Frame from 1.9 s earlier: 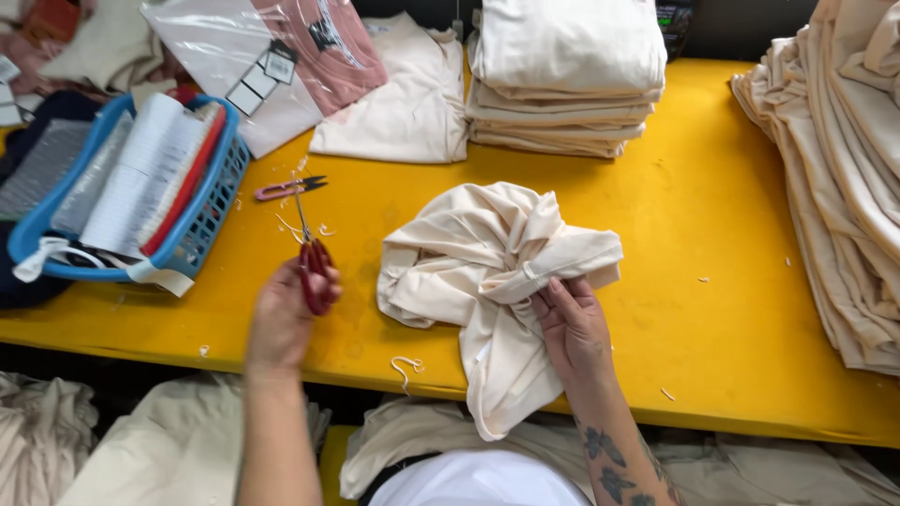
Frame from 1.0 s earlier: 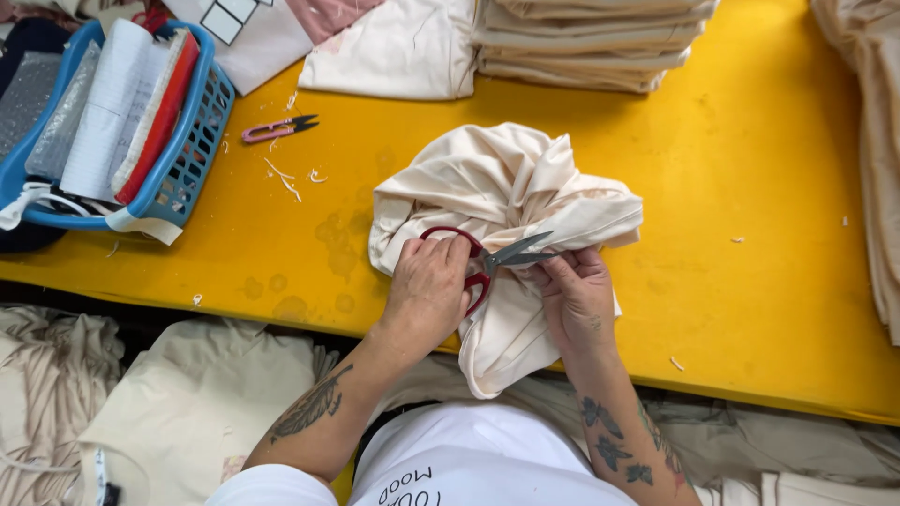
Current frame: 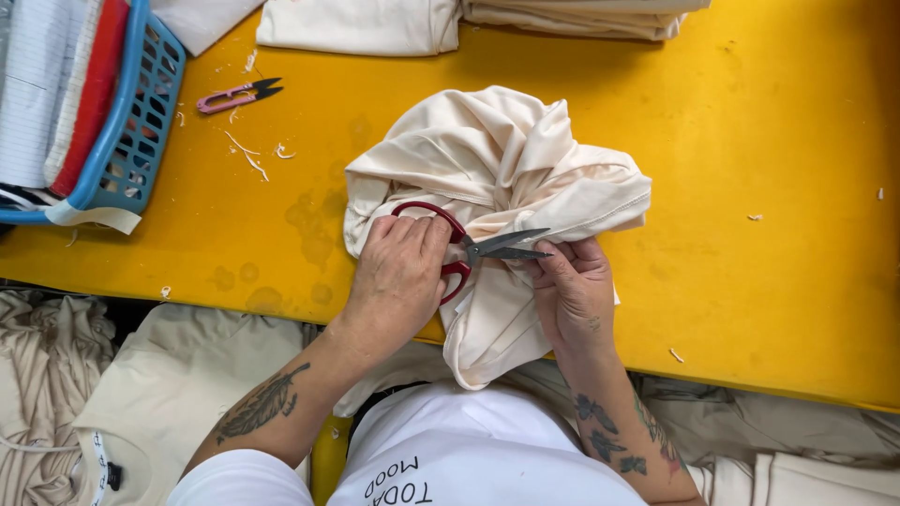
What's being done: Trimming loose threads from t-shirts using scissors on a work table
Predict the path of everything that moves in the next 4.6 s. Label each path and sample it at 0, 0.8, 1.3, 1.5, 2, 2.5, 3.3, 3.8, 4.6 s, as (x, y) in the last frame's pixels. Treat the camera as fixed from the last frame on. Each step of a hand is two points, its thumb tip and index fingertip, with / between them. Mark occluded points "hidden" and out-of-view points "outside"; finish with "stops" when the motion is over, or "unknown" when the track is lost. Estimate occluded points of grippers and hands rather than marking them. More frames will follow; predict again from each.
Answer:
red-handled scissors: (468, 252) (458, 252) (463, 252) (465, 250) (443, 260) (448, 257) (268, 186) (228, 206) (228, 206)
cream t-shirt: (495, 211) (497, 209) (495, 207) (495, 206) (496, 206) (495, 206) (545, 210) (523, 228) (538, 259)
left hand: (430, 274)/(445, 231) (424, 277)/(436, 237) (425, 275)/(439, 241) (426, 269)/(438, 238) (415, 282)/(422, 253) (418, 283)/(427, 256) (283, 207)/(263, 204) (400, 210)/(399, 176) (357, 108)/(380, 93)
right hand: (538, 246)/(554, 218) (556, 233)/(565, 204) (535, 247)/(553, 209) (532, 245)/(551, 210) (520, 250)/(538, 223) (525, 250)/(538, 229) (861, 256)/(851, 215) (579, 219)/(585, 206) (680, 145)/(663, 119)

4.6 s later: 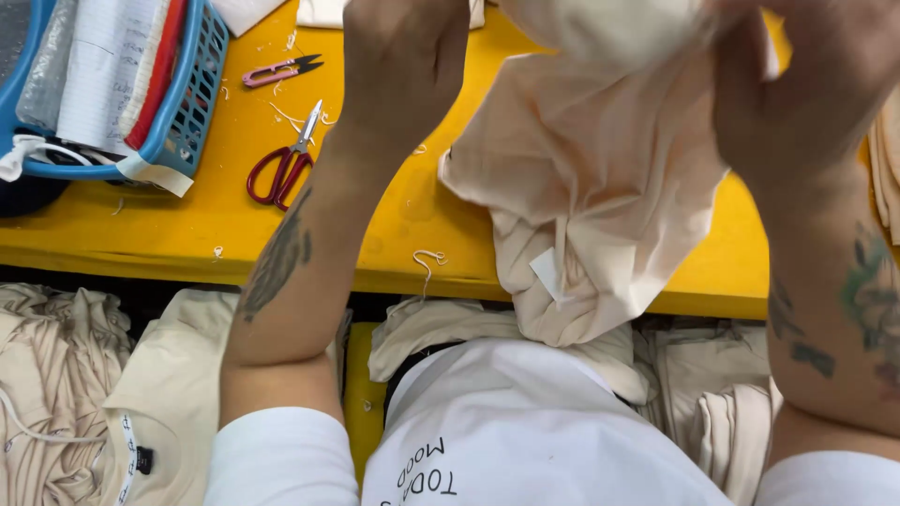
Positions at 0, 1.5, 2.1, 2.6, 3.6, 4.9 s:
red-handled scissors: (295, 155) (295, 155) (295, 155) (307, 154) (417, 164) (413, 173)
cream t-shirt: (591, 162) (600, 169) (609, 166) (612, 169) (601, 160) (603, 162)
left hand: (451, 35)/(474, 19) (452, 179)/(443, 166) (461, 157)/(472, 157) (326, 172)/(310, 148) (388, 178)/(397, 130) (393, 197)/(393, 144)
right hand: (697, 62)/(684, 40) (571, 203)/(578, 191) (577, 166)/(580, 122) (548, 164)/(563, 124) (504, 146)/(526, 140) (487, 150)/(508, 134)

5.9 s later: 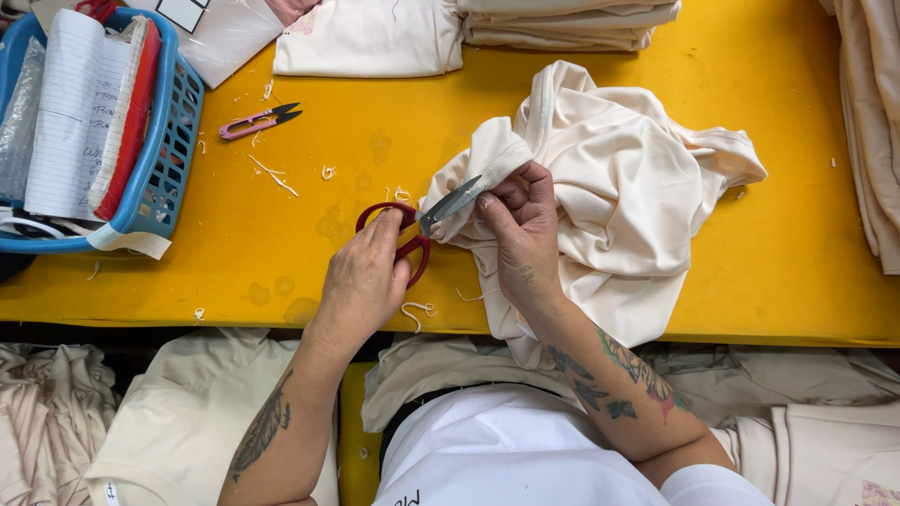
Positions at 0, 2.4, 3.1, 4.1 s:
red-handled scissors: (419, 228) (258, 196) stops
cream t-shirt: (598, 200) (547, 164) (558, 146) (551, 197)
left hand: (398, 262)/(402, 212) (348, 141)/(345, 99) (350, 189)/(337, 184) (321, 256)/(319, 252)
right hand: (483, 195)/(509, 166) (781, 153)/outside (727, 277)/(738, 275) (819, 244)/(774, 236)

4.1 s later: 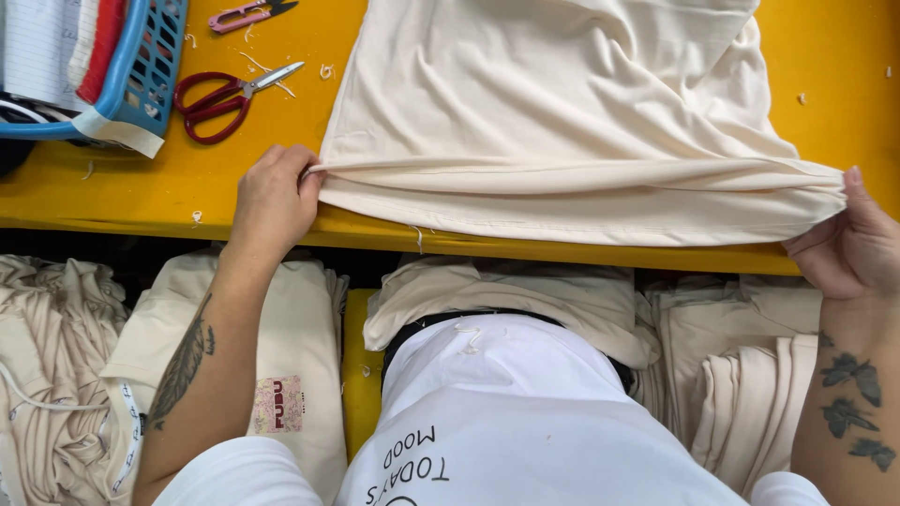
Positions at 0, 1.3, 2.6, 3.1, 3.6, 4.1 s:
red-handled scissors: (240, 93) (240, 93) (240, 93) (252, 107) outside (394, 107)
cream t-shirt: (562, 105) (593, 3) outside outside (600, 1) (591, 2)
left hand: (317, 167)/(315, 162) (351, 71)/(348, 50) (348, 55)/(341, 43) (236, 119)/(224, 98) (402, 25)/(398, 1) (391, 127)/(391, 106)
right hand: (850, 166)/(801, 160) outside/(888, 115) outside/(887, 111) (688, 86)/(658, 78) (645, 74)/(629, 68) (687, 79)/(678, 81)

